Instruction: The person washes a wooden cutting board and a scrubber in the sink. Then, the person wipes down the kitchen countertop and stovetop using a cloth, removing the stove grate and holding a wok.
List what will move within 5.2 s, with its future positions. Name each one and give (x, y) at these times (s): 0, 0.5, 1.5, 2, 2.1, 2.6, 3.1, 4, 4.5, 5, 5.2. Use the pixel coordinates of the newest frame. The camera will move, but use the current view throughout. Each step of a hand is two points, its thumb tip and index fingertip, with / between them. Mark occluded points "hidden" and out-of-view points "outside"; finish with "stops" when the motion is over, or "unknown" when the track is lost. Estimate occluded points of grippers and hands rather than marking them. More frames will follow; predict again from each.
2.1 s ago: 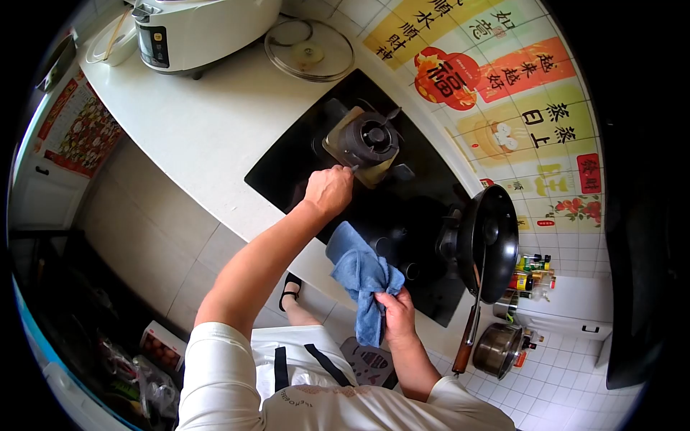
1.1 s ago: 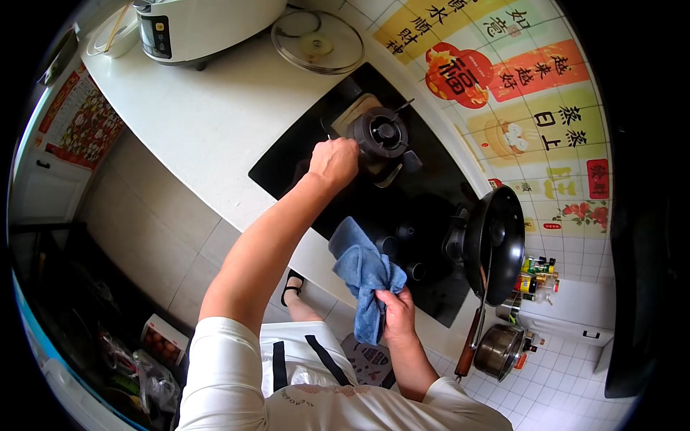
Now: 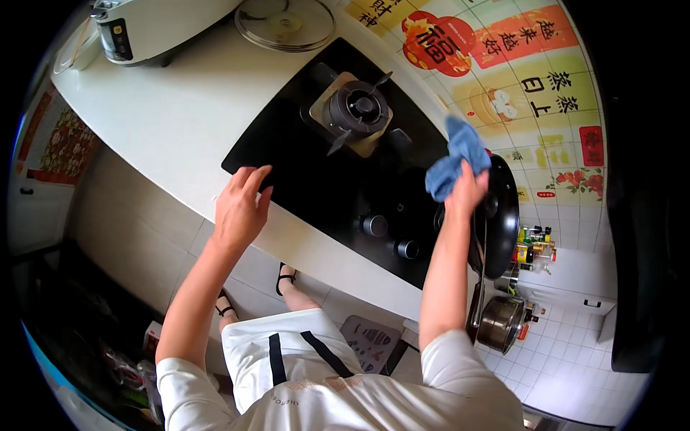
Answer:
blue cleaning cloth: (457, 157) (436, 135) (367, 177) (262, 126) (275, 150) (376, 263) (394, 204) (384, 234) (340, 249) (419, 289) (423, 296)
left hand: (267, 189)/(268, 168) (254, 210)/(259, 189) (254, 206)/(261, 187) (244, 206)/(251, 178) (243, 207)/(253, 178) (243, 207)/(254, 178) (286, 297)/(276, 279) (297, 367)/(295, 356) (284, 376)/(280, 366) (442, 375)/(445, 355) (486, 336)/(469, 310)
right hand: (462, 160)/(472, 149) (433, 148)/(437, 138) (347, 189)/(359, 178) (253, 164)/(260, 136) (271, 192)/(275, 164) (379, 286)/(379, 267) (403, 209)/(406, 196) (388, 243)/(388, 235) (354, 255)/(354, 237) (422, 300)/(428, 287) (432, 308)/(437, 295)

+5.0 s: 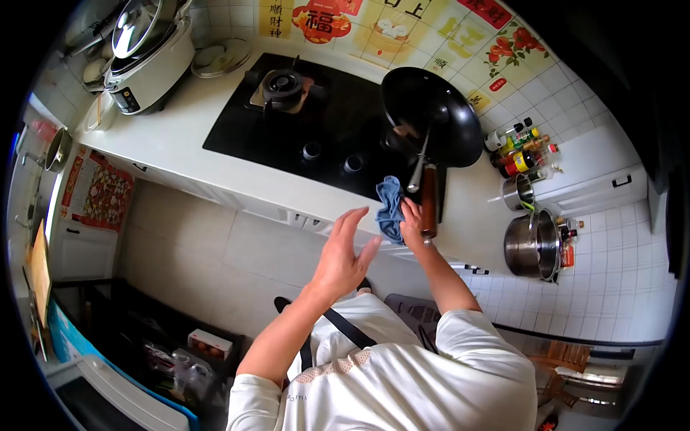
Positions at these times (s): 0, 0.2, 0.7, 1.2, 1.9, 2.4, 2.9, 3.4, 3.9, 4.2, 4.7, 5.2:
blue cleaning cloth: (391, 208) (397, 215) (401, 228) (399, 225) (401, 231) (406, 217) (467, 193) (462, 136) (417, 110) (424, 112) (455, 164) (354, 156)
black wok with wooden handle and utensils: (431, 119) (431, 119) (430, 119) (432, 120) (439, 121) (433, 134) (377, 203) (332, 247) (296, 266) (298, 282) (291, 296) (291, 291)
left hand: (371, 239)/(362, 210) (423, 193)/(397, 176) (417, 171)/(419, 177) (442, 191)/(438, 187) (461, 189)/(456, 191) (472, 248)/(464, 255) (430, 318)/(424, 327) (394, 332)/(387, 336) (386, 326)/(376, 329) (388, 328)/(382, 333) (383, 344)/(378, 348) (379, 344)/(371, 348)
right hand: (401, 220)/(399, 203) (418, 228)/(415, 210) (417, 226)/(415, 208) (416, 228)/(417, 212) (415, 229)/(418, 211) (419, 237)/(422, 216) (480, 189)/(474, 185) (470, 139)/(467, 132) (425, 111)/(414, 102) (436, 120)/(425, 109) (462, 166)/(461, 154) (368, 161)/(363, 154)

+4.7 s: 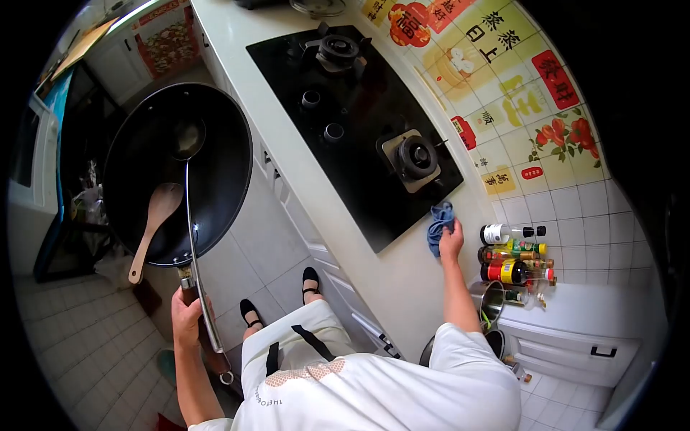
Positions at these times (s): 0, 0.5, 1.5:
blue cleaning cloth: (440, 225) (345, 136) (356, 179)
right hand: (445, 228)/(451, 215) (352, 145)/(352, 136) (413, 155)/(412, 160)

